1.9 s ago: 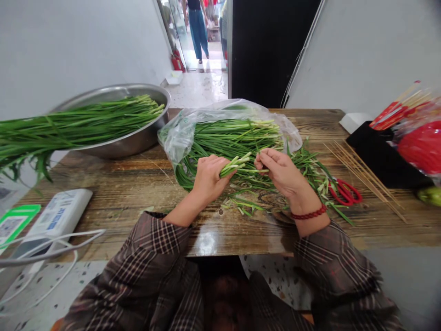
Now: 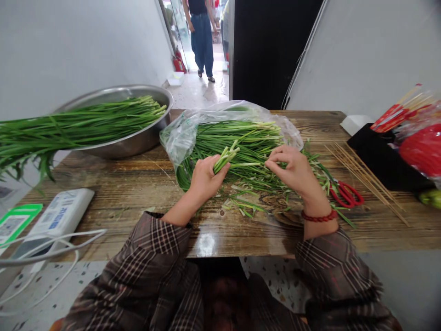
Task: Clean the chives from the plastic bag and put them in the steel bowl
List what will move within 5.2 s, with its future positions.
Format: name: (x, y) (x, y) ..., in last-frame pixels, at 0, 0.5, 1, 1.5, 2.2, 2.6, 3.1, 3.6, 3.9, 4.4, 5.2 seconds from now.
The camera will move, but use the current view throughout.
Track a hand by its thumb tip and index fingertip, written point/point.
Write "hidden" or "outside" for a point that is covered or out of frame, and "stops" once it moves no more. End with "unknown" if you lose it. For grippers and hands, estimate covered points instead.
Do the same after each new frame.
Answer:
bunch of green chives: (223, 161) (226, 162) (225, 161) (235, 170) (217, 158) (230, 167) (227, 164) (231, 168) (232, 170) (228, 164) (232, 166)
left hand: (228, 164)/(223, 173) (232, 166)/(224, 175) (230, 164)/(224, 173) (238, 172)/(237, 169) (226, 161)/(225, 166) (234, 170)/(234, 173) (233, 167)/(232, 170) (236, 173)/(235, 175) (239, 176)/(239, 176) (236, 170)/(233, 176) (237, 174)/(234, 177)
right hand: (267, 163)/(268, 169) (252, 162)/(251, 170) (269, 154)/(268, 159) (252, 166)/(253, 169) (251, 176)/(251, 178) (257, 167)/(255, 171) (256, 186)/(256, 185) (256, 170)/(256, 177) (253, 168)/(256, 178) (255, 166)/(253, 163) (246, 165)/(244, 168)

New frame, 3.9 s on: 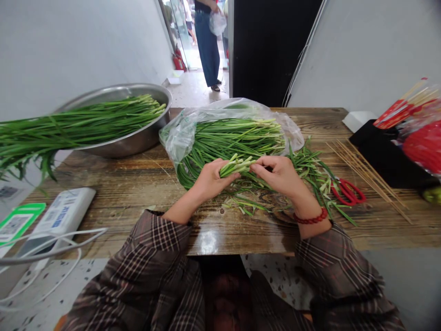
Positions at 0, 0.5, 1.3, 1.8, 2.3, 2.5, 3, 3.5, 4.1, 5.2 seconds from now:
bunch of green chives: (232, 168) (227, 162) (231, 165) (227, 163) (226, 165) (227, 165) (230, 165) (218, 157) (226, 164) (232, 170)
left hand: (238, 174)/(238, 174) (235, 168)/(233, 174) (236, 172)/(233, 175) (234, 169)/(235, 171) (234, 166)/(232, 170) (235, 166)/(235, 166) (236, 167)/(231, 174) (228, 163)/(225, 169) (235, 168)/(234, 171) (240, 170)/(236, 174)
right hand: (252, 166)/(255, 176) (254, 164)/(252, 162) (245, 163)/(243, 166) (244, 170)/(243, 170) (252, 162)/(252, 165) (250, 163)/(250, 165) (249, 159)/(249, 162) (310, 136)/(308, 141) (253, 164)/(252, 168) (251, 168)/(247, 170)

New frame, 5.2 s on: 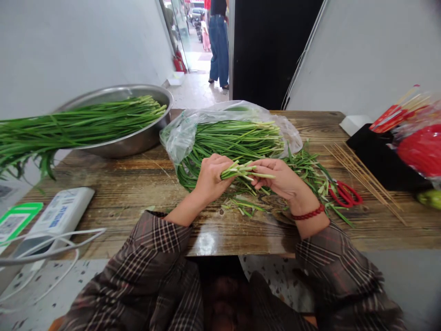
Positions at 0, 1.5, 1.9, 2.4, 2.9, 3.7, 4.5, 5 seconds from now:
bunch of green chives: (232, 171) (227, 162) (223, 161) (229, 165) (226, 164) (227, 164) (225, 163) (228, 167)
right hand: (251, 169)/(247, 171) (246, 168)/(241, 167) (263, 166)/(264, 171) (261, 162)/(260, 156) (249, 168)/(247, 166) (243, 170)/(243, 168) (277, 146)/(273, 155) (247, 166)/(246, 171)

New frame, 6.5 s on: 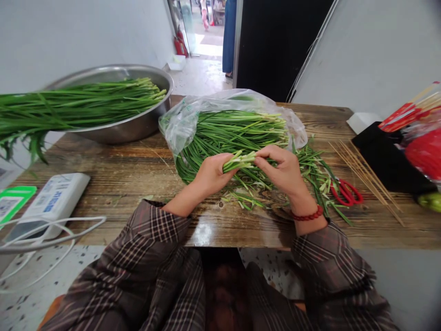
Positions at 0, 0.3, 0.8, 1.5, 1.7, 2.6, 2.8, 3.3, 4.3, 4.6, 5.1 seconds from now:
bunch of green chives: (234, 163) (216, 147) (223, 152) (222, 152) (230, 157) (223, 151) (230, 158) (218, 147) (220, 148) (217, 147) (229, 153)
left hand: (240, 167)/(239, 168) (229, 153)/(225, 153) (233, 157)/(233, 158) (234, 159)/(230, 170) (236, 164)/(235, 169) (235, 160)/(224, 172) (239, 168)/(235, 176) (230, 153)/(228, 152) (227, 155)/(229, 152) (224, 151)/(223, 148) (236, 161)/(238, 156)
right hand: (255, 158)/(252, 162) (240, 177)/(242, 179) (244, 169)/(242, 169) (248, 157)/(247, 157) (241, 161)/(241, 161) (261, 149)/(261, 149) (260, 151)/(261, 152) (244, 178)/(247, 173) (257, 152)/(255, 145) (258, 153)/(255, 152) (256, 151)/(249, 148)

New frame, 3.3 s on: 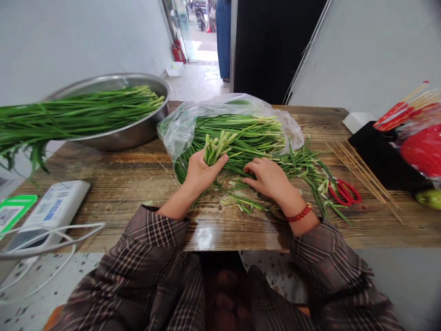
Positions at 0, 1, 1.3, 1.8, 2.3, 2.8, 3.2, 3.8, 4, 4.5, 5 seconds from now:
bunch of green chives: (215, 151) (218, 152) (214, 150) (226, 156) (232, 159) (230, 158) (229, 158) (231, 162) (234, 164) (231, 160) (223, 156)
left hand: (227, 156)/(226, 155) (225, 158)/(226, 155) (222, 154)/(221, 151) (234, 164)/(235, 159) (236, 168)/(237, 164) (236, 166)/(238, 159) (232, 167)/(232, 168) (235, 170)/(236, 169) (235, 172)/(236, 170) (236, 169)/(234, 170) (233, 165)/(227, 171)
right hand: (243, 180)/(245, 175) (254, 154)/(252, 148) (255, 156)/(252, 154) (252, 154)/(246, 151) (244, 166)/(248, 149) (249, 164)/(249, 150) (270, 150)/(264, 153) (244, 166)/(242, 165) (242, 169)/(240, 170) (258, 152)/(252, 158) (260, 155)/(255, 150)

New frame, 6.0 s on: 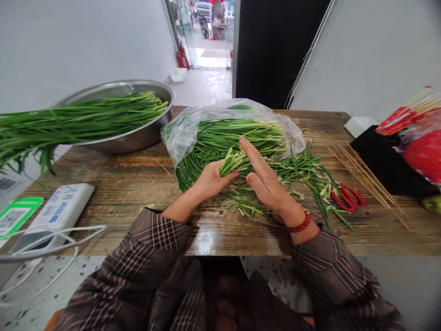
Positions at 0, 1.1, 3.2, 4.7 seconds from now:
bunch of green chives: (230, 164) (234, 166) (318, 134) (323, 155)
left hand: (241, 173)/(239, 172) (238, 178)/(239, 169) (231, 154)/(241, 154) unknown
right hand: (250, 175)/(241, 143) (239, 172)/(241, 174) outside unknown

